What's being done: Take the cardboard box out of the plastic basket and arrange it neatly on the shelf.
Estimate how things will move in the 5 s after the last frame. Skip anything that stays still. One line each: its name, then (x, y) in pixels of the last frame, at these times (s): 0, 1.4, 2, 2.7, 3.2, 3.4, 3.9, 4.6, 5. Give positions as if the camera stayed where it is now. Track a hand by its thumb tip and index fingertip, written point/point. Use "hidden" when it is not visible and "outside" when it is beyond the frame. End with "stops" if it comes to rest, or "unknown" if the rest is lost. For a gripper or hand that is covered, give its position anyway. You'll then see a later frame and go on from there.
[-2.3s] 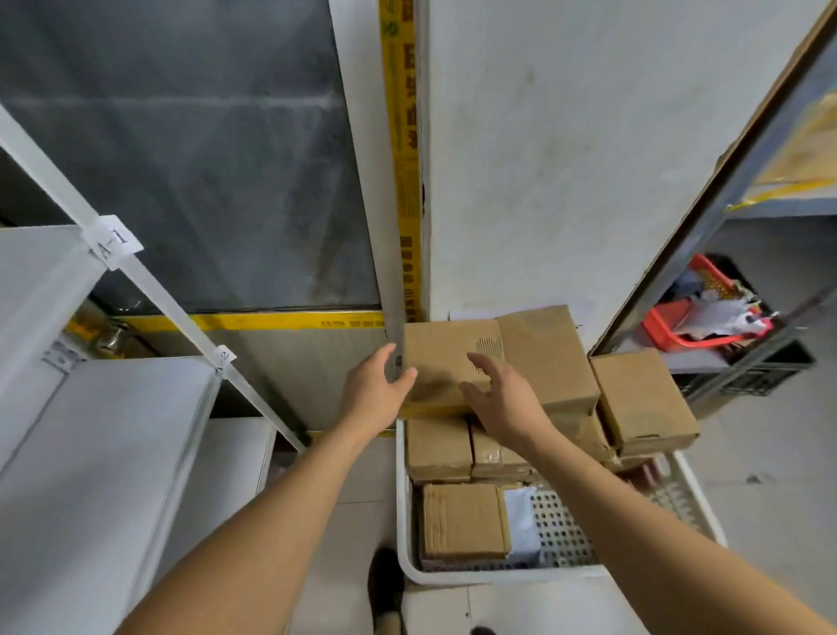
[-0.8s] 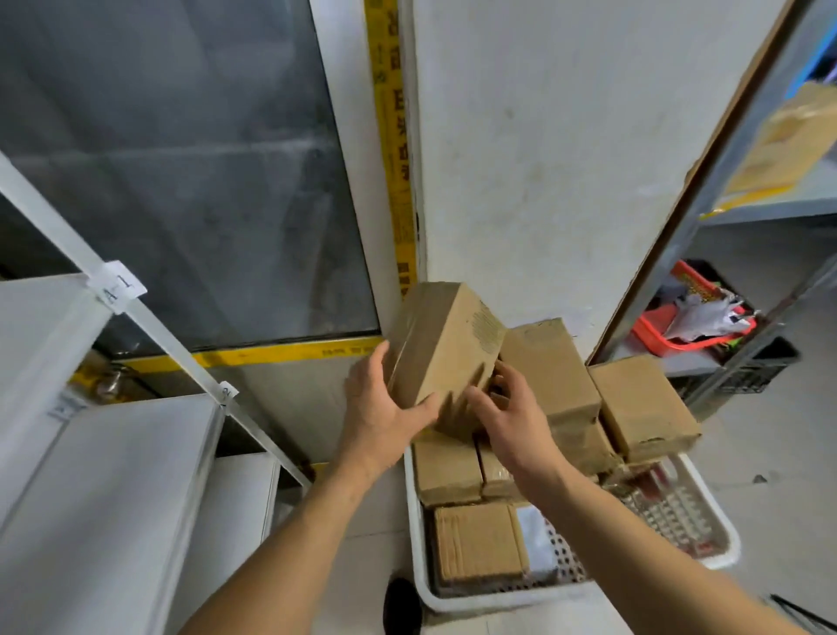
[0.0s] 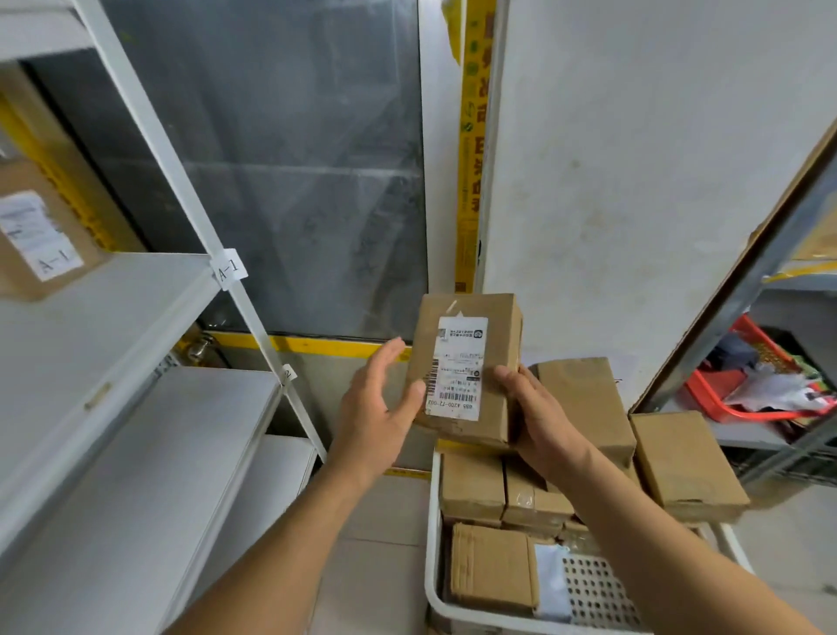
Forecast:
brown cardboard box with shipping label and scuffed patch: (464, 367) (186, 377) outside outside outside outside outside stops
left hand: (427, 382)/(399, 335) (159, 414)/(126, 372) outside outside outside outside outside outside (243, 413)/(243, 394)
right hand: (493, 368)/(486, 358) (220, 378)/(234, 325) outside outside outside outside outside (96, 366)/(99, 342) (316, 413)/(324, 387)

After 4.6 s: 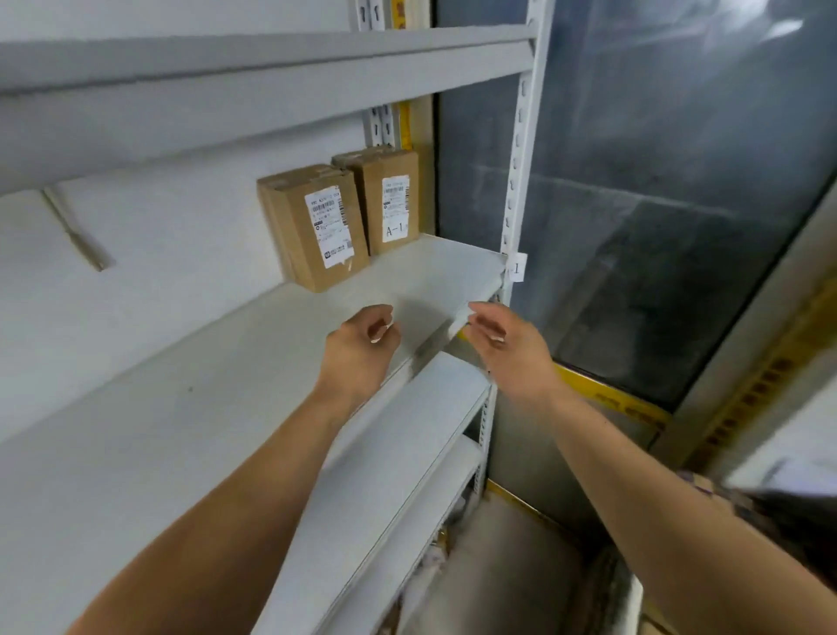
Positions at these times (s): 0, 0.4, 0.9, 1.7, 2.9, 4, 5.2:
brown cardboard box with A-1 label: outside outside outside outside outside (685, 409) (226, 310)
left hand: (395, 325)/(391, 311) (560, 414)/(555, 395) (818, 545)/(790, 518) outside outside (649, 439)/(626, 392) (218, 369)/(173, 318)
right hand: (468, 327)/(468, 308) (631, 446)/(634, 422) outside outside outside (737, 448)/(719, 402) (283, 319)/(270, 283)

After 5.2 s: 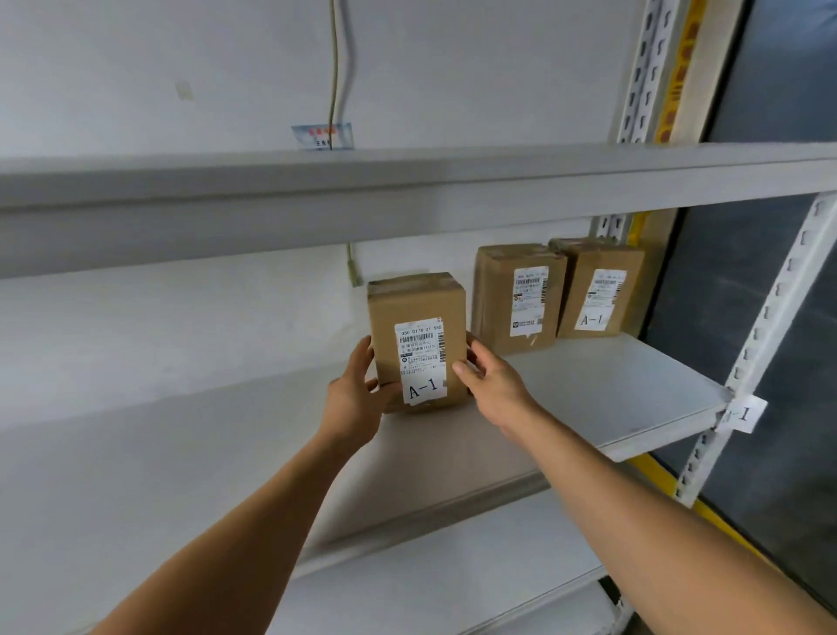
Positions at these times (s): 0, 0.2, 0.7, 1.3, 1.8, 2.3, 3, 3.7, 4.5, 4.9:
brown cardboard box with A-1 label: (418, 343) (434, 324) (449, 307) stops
left hand: (395, 387)/(382, 336) (413, 372)/(406, 325) (431, 351)/(423, 306) (437, 351)/(415, 314) (459, 385)/(450, 373) (635, 563)/(631, 529) outside outside unknown
right hand: (457, 367)/(458, 332) (469, 346)/(472, 323) (480, 326)/(482, 304) (476, 325)/(488, 309) (525, 386)/(529, 368) outside/(752, 626) unknown

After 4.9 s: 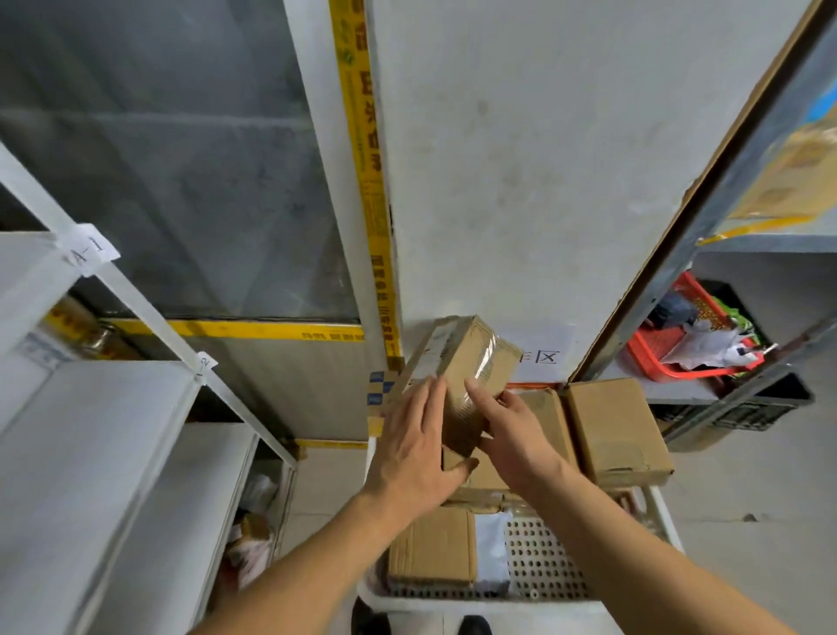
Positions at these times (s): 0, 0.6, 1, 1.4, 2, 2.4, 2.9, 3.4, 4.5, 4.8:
brown cardboard box with clear-taped corner: (454, 382) (452, 394) (419, 395) (262, 422) outside outside outside outside outside outside
left hand: (479, 456)/(438, 373) (428, 402)/(415, 378) (398, 410)/(378, 378) (216, 465)/(195, 430) outside unknown
right hand: (466, 385)/(456, 378) (479, 389)/(468, 384) (448, 406)/(441, 379) (295, 426)/(279, 399) outside outside outside outside outside outside

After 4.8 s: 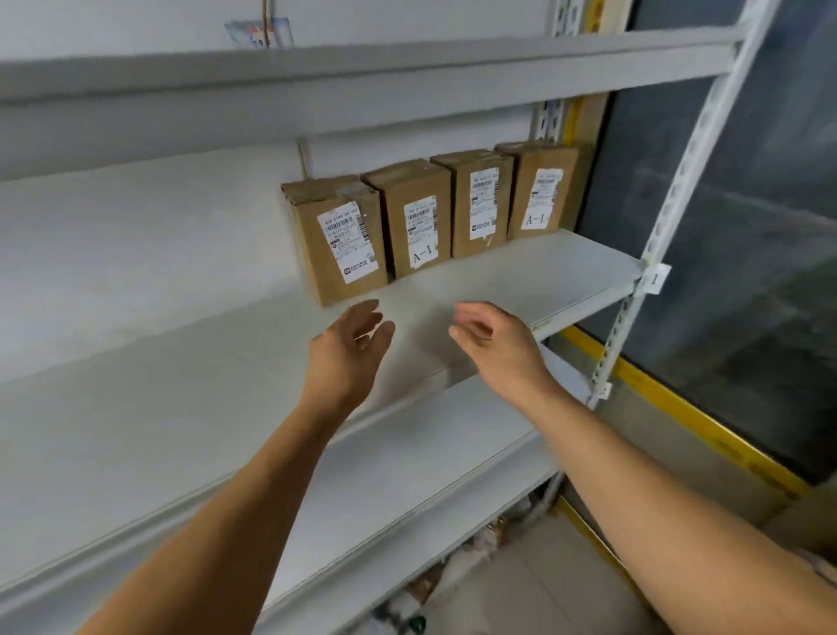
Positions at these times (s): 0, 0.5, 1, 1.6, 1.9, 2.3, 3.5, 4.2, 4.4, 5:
blue checkered cardboard box: outside outside outside outside outside outside outside (564, 386) (452, 336) (253, 299)
left hand: (389, 323)/(378, 303) (640, 473)/(628, 439) outside outside/(803, 561) (836, 594)/(812, 561) outside/(789, 535) outside (496, 397)/(495, 345) (397, 362)/(393, 306) (229, 333)/(210, 289)
right hand: (453, 330)/(454, 308) (717, 511)/(713, 487) outside outside outside outside outside (602, 421)/(616, 364) (497, 368)/(496, 310) (308, 322)/(315, 283)

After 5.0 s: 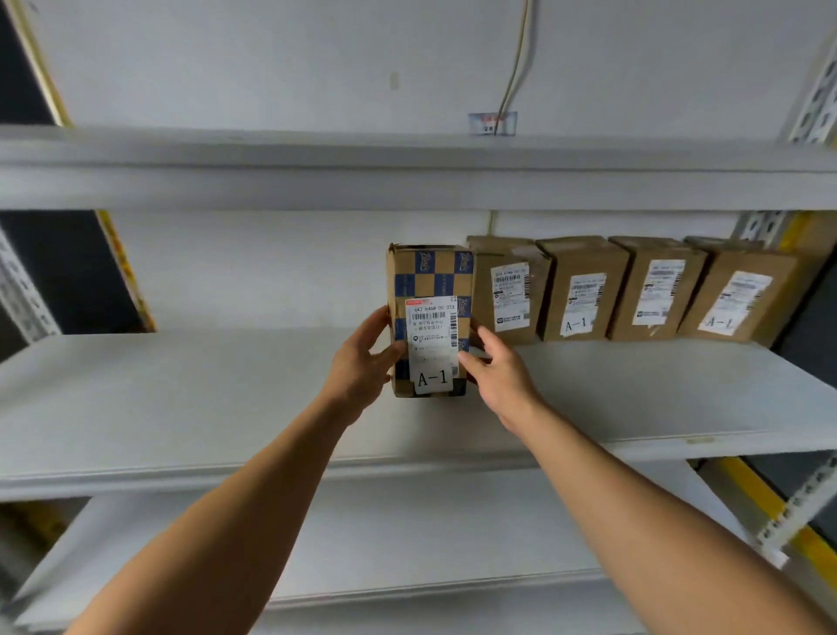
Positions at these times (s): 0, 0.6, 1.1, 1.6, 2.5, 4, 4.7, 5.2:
blue checkered cardboard box: (430, 321) (426, 284) (431, 280) (430, 281) (430, 281) hidden hidden hidden
left hand: (402, 341)/(401, 304) (401, 308)/(394, 280) (407, 306)/(398, 279) (408, 314)/(389, 296) (611, 478)/(601, 439) unknown
right hand: (460, 352)/(474, 322) (450, 319)/(464, 298) (457, 312)/(465, 293) (449, 322)/(467, 302) (686, 521)/(690, 489) unknown

